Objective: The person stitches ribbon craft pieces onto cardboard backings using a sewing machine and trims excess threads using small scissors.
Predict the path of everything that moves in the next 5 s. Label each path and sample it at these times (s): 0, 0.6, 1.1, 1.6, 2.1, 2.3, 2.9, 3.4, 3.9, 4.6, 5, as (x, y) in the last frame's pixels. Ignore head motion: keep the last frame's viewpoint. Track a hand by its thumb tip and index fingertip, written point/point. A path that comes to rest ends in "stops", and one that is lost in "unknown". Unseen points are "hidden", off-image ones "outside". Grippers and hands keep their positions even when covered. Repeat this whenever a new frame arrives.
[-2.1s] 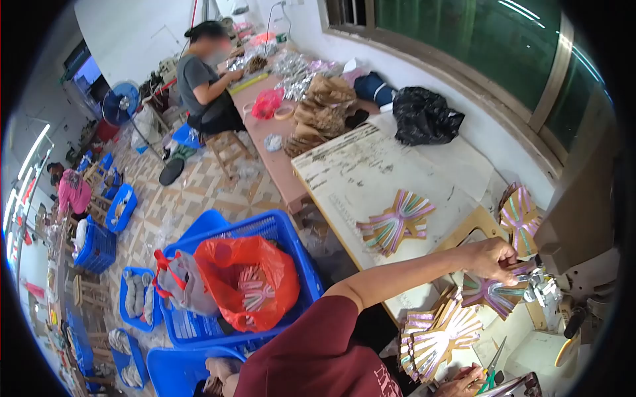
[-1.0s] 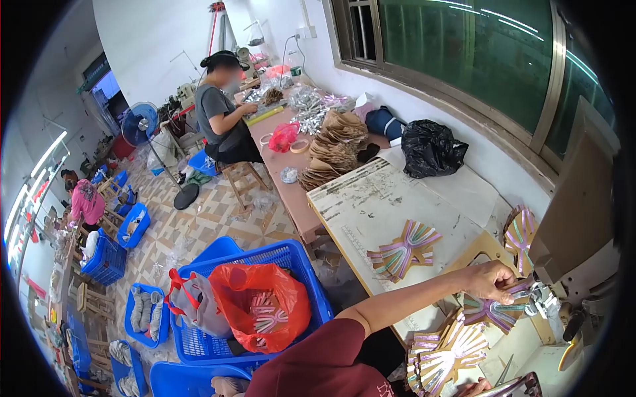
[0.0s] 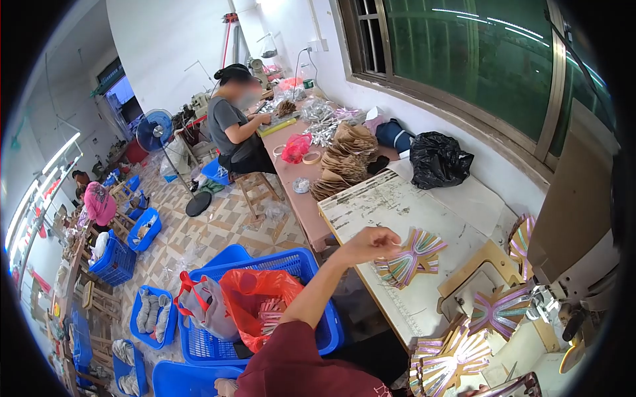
striped ribbon piece on tan backing: (498, 312) (496, 310) (474, 317) (478, 328) (479, 333) (479, 333) (482, 330) (484, 326) (489, 321) (483, 306) (484, 291)
small green thread snips: hidden (495, 393) (502, 382) (510, 368) (517, 352) (517, 351) (520, 354) (519, 355) (522, 348) (524, 348) (533, 352)
left hand: (396, 252)/(399, 243) (510, 298)/(515, 281) (523, 296)/(524, 293) (526, 300)/(526, 301) (524, 301)/(515, 308) (522, 302)/(512, 308) (511, 320)/(513, 322) (513, 315)/(513, 318) (522, 306)/(521, 310) (524, 304)/(523, 301) (529, 282)/(527, 268)
right hand: (481, 388)/(486, 387) (495, 380)/(495, 379) (546, 326)/(537, 337) (546, 328)/(536, 329) (530, 333)/(525, 335) (531, 332)/(525, 334) (533, 335)/(529, 334) (543, 331)/(534, 330) (544, 328)/(534, 328) (543, 330)/(536, 333) (527, 334)/(527, 335)

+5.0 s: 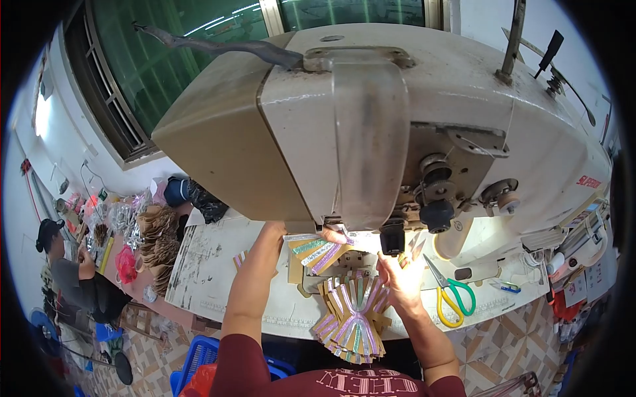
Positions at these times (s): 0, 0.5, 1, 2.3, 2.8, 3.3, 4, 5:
striped ribbon piece on tan backing: (321, 251) (348, 244) (358, 247) (355, 239) (336, 237) (319, 221) (271, 258) (250, 280)
small green thread snips: (407, 256) (393, 268) (379, 274) (396, 274) (393, 260) (398, 268) (395, 277) (377, 294)
left hand: (338, 218)/(328, 209) (315, 226)/(309, 209) (341, 260)/(347, 244) (336, 252)/(344, 243) (328, 234)/(328, 234) (290, 192)/(288, 190) (250, 248)/(251, 239) (341, 296)/(331, 278)
right hand: (382, 253)/(385, 252) (368, 265)/(371, 268) (352, 270)/(358, 269) (397, 242)/(394, 245) (400, 229)/(392, 238) (402, 238)/(397, 246) (380, 275)/(380, 276) (365, 298)/(369, 282)

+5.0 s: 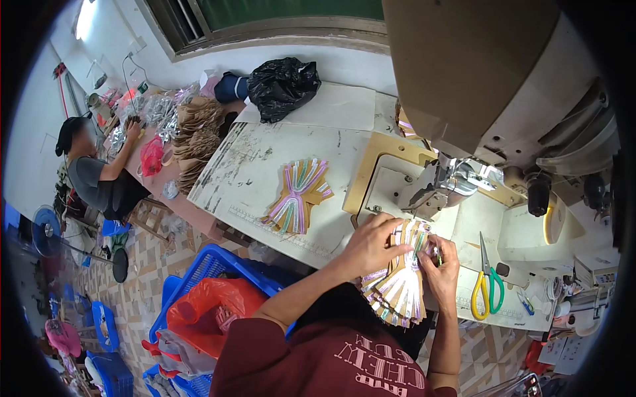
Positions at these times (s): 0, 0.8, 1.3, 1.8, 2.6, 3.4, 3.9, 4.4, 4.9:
striped ribbon piece on tan backing: (401, 268) (407, 270) (421, 265) (431, 239) (428, 231) (443, 206) (447, 206) (450, 204) (440, 201)
small green thread snips: (436, 255) (454, 250) (467, 265) (454, 230) (468, 260) (480, 254) (491, 254) (498, 242) (471, 225)
left hand: (406, 245)/(401, 220) (406, 245)/(404, 229) (440, 226)/(438, 229) (446, 184)/(449, 189) (432, 218)/(436, 205) (445, 183)/(443, 192) (446, 177)/(440, 186) (446, 175)/(444, 180) (434, 170)/(425, 175)
right hand: (424, 256)/(433, 240) (442, 243)/(445, 241) (465, 240)/(478, 225) (450, 220)/(465, 194) (446, 263)/(440, 252) (465, 244)/(457, 227) (470, 247)/(460, 239) (496, 227)/(486, 223) (467, 214)/(478, 207)

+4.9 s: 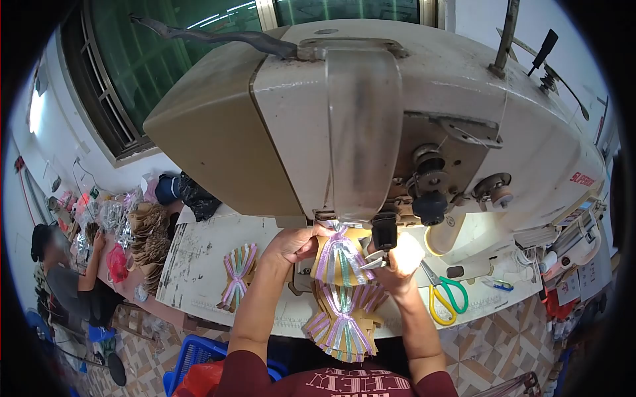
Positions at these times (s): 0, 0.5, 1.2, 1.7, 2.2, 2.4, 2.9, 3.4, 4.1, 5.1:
striped ribbon piece on tan backing: (341, 251) (351, 252) (352, 250) (353, 249) (354, 246) (353, 246) (345, 239) (343, 235) (327, 233) (333, 239)
small green thread snips: (377, 260) (400, 267) (557, 227) (600, 205) hidden hidden hidden hidden hidden (486, 280)
left hand: (327, 228)/(318, 236) (331, 229)/(333, 237) (324, 236)/(326, 230) (324, 236)/(330, 231) (328, 246)/(334, 233) (328, 248)/(332, 232) (317, 242)/(323, 229) (324, 250)/(330, 232) (327, 251)/(330, 234) (328, 256)/(332, 245)
right hand: (372, 252)/(376, 243) (398, 243)/(392, 243) (578, 241)/(584, 232) (597, 203)/(592, 198) (603, 202)/(598, 196) (603, 201)/(598, 195) (597, 197)/(594, 194) (592, 210)/(587, 203) (602, 190)/(599, 186) (478, 264)/(474, 260)

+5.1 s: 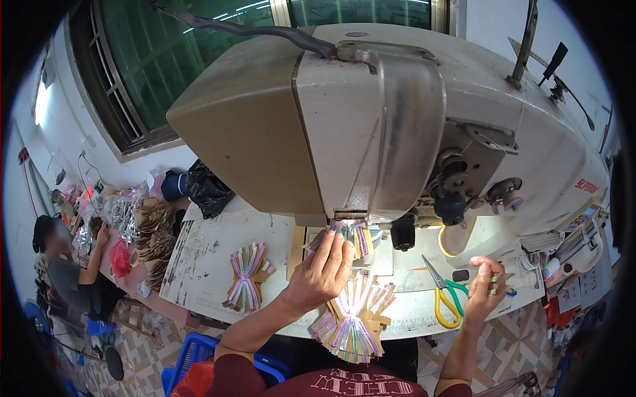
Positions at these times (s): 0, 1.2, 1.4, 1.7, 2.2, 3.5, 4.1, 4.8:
striped ribbon piece on tan backing: (346, 239) hidden hidden (330, 239) (341, 274) (354, 270) (348, 259) (323, 246)
small green thread snips: (493, 283) (445, 281) (437, 275) (426, 249) hidden hidden hidden (424, 250)
left hand: (340, 256)/(345, 245) (314, 211)/(317, 210) (316, 191)/(315, 190) (315, 191)/(310, 187) (344, 234)/(346, 228) (355, 254)/(358, 257) (351, 239)/(349, 239) (337, 227)/(331, 207)
right hand: (485, 267)/(482, 263) (430, 275)/(427, 277) (418, 272)/(414, 272) (407, 245)/(405, 245) (395, 235)/(400, 239) (404, 221)/(402, 229) (411, 224)/(411, 217) (399, 253)/(405, 253)

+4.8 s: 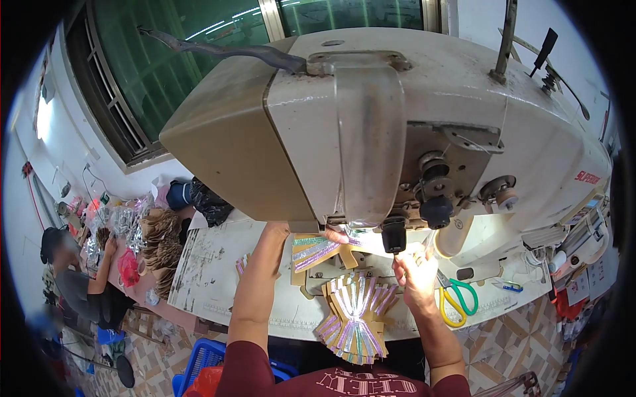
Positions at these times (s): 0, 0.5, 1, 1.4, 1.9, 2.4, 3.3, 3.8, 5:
striped ribbon piece on tan backing: (323, 250) (359, 247) (358, 250) (359, 246) (354, 243) (357, 241) (308, 227) (286, 220) (253, 280)
striped ribbon piece on tan backing: (355, 318) (355, 318) (355, 318) (355, 318) (355, 318) (355, 318) (355, 318) (355, 318) (349, 276)
small green thread snips: (422, 250) (409, 268) (383, 281) (395, 263) (391, 271) (395, 269) (400, 271) (402, 271) (369, 272)
left hand: (337, 230)/(330, 211) (343, 257)/(332, 233) (332, 246)/(340, 239) (354, 267)/(360, 260) (341, 266)/(348, 257) (340, 261)/(348, 254) (319, 218)/(323, 209) (278, 212)/(276, 205) (344, 249)/(347, 238)
right hand: (398, 255)/(404, 254) (385, 272)/(390, 270) (358, 282)/(360, 285) (396, 240)/(390, 250) (390, 242)/(387, 253) (395, 237)/(392, 243) (396, 216)/(399, 219) (401, 242)/(402, 251) (371, 257)/(366, 243)

